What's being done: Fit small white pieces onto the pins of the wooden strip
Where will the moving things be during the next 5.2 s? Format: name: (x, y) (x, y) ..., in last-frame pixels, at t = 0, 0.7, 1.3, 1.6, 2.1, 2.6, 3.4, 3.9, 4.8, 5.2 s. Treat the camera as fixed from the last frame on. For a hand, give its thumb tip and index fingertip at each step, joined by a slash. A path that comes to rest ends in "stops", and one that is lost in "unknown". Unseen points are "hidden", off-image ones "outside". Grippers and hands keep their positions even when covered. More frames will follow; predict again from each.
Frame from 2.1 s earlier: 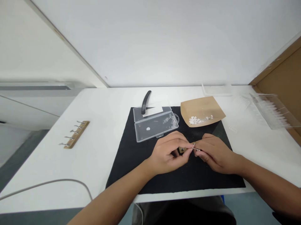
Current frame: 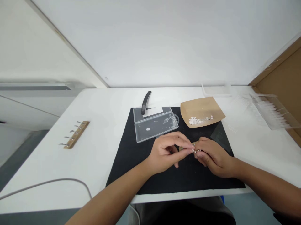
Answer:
left hand: (191, 153)/(193, 149) (191, 151)/(193, 149) (192, 148)/(190, 150) (192, 147)/(191, 150) (190, 142)/(189, 145) (191, 145)/(190, 145) (192, 148)/(191, 148) (191, 152)/(193, 148) (194, 159)/(194, 154) (191, 158)/(194, 156)
right hand: (197, 154)/(198, 162) (196, 153)/(192, 154) (194, 157)/(193, 159) (194, 159)/(193, 162) (194, 159)/(194, 164) (193, 154)/(192, 159) (193, 153)/(197, 157) (192, 154)/(198, 157) (195, 149)/(197, 151) (194, 154)/(192, 153)

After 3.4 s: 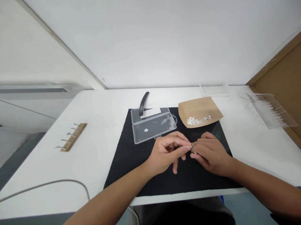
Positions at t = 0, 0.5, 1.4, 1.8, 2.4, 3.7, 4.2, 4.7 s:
small metal pin: (193, 151) (192, 153) (194, 155) (194, 156) hidden (191, 153) (193, 148) (193, 142)
small white nail tip: (191, 147) (191, 150) (192, 154) (192, 155) hidden hidden hidden (192, 142)
left hand: (190, 149)/(189, 149) (189, 153)/(191, 149) (191, 160)/(192, 154) (189, 159)/(192, 156) (188, 155)/(193, 155) (186, 153)/(190, 155) (188, 151)/(194, 152) (189, 149)/(190, 145)
right hand: (191, 154)/(195, 158) (190, 155)/(196, 157) (193, 149)/(196, 152) (192, 155)/(190, 153) (193, 152)/(191, 154) (191, 155)/(189, 151) (193, 148)/(191, 148) (195, 140)/(194, 141)

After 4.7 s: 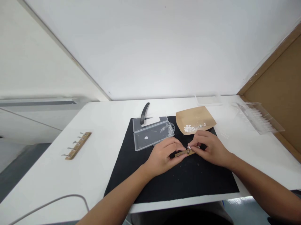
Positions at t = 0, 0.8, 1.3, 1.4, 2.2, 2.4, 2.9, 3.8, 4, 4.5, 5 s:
small metal pin: (189, 148) (194, 142) (194, 147) (193, 148) (194, 150) stops
small white nail tip: (189, 148) (194, 141) (194, 146) (193, 147) (194, 149) stops
right hand: (191, 146)/(191, 147) (193, 141)/(193, 142) (192, 147)/(193, 148) (192, 149)/(192, 150) (194, 151)/(193, 151) (193, 151)/(193, 151) (196, 151)/(194, 151) (195, 151)/(196, 152) stops

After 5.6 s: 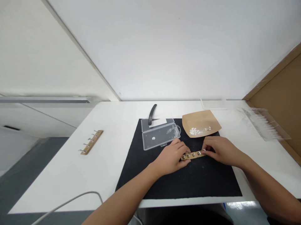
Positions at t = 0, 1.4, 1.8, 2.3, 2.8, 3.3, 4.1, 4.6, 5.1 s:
small metal pin: (204, 150) (196, 163) (195, 160) (194, 159) (196, 156) (194, 157) (194, 158) (192, 159) (194, 158)
left hand: (190, 161)/(189, 155) (193, 164)/(199, 162) (192, 161)/(195, 160) (191, 159)/(194, 158) (190, 155)/(196, 154) (190, 160)/(191, 161) (189, 160)/(187, 162) (188, 163)/(186, 166) (194, 164)/(191, 164)
right hand: (203, 151)/(205, 152) (194, 165)/(197, 164) (194, 164)/(197, 162) (193, 163)/(195, 163) (196, 158)/(196, 160) (196, 159)/(195, 161) (194, 161)/(194, 160) (194, 162)/(194, 165) (195, 157)/(193, 163)

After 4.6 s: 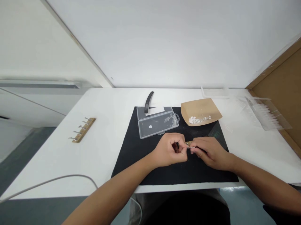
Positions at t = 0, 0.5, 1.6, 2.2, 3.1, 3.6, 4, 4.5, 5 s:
small metal pin: (190, 148) (193, 147) (194, 145) (195, 143) (194, 145) (192, 146) (189, 145) (200, 124) (203, 119)
left hand: (185, 151)/(184, 154) (192, 152)/(189, 152) (191, 146)/(192, 145) (189, 146)/(194, 144) (191, 147)/(192, 147) (191, 146)/(190, 147) (188, 136)/(185, 139) (180, 131)/(180, 133) (179, 130)/(180, 132)
right hand: (192, 150)/(192, 153) (193, 146)/(191, 152) (195, 145)/(192, 148) (196, 143)/(193, 147) (195, 145)/(191, 147) (194, 146)/(189, 145) (195, 145)/(188, 144) (203, 125)/(201, 123) (203, 119)/(202, 119)

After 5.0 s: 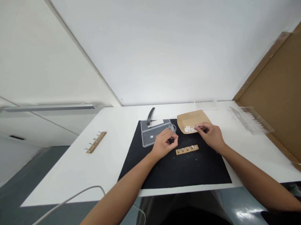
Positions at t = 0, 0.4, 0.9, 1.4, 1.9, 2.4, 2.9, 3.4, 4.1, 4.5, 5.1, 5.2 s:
small metal pin: (196, 128) (197, 126) (195, 131) (197, 142) (197, 149) (197, 148) hidden hidden hidden hidden hidden hidden
left hand: (176, 138)/(177, 139) (180, 136)/(180, 137) (184, 125)/(186, 127) (188, 152)/(182, 142) (190, 157)/(185, 150) (189, 154)/(185, 150) (188, 154)/(185, 150) (189, 154)/(185, 150) (191, 155)/(186, 145) (186, 152)/(193, 146) (188, 154)/(193, 151) (188, 153)/(191, 151)
right hand: (196, 127)/(196, 127) (198, 126)/(196, 126) (197, 130)/(195, 131) (194, 142)/(195, 143) (195, 152)/(198, 150) (197, 153)/(197, 149) (194, 151)/(195, 149) (194, 149)/(195, 149) (194, 143)/(193, 144) (192, 149)/(192, 150) (190, 154)/(193, 153) (190, 154)/(194, 152)

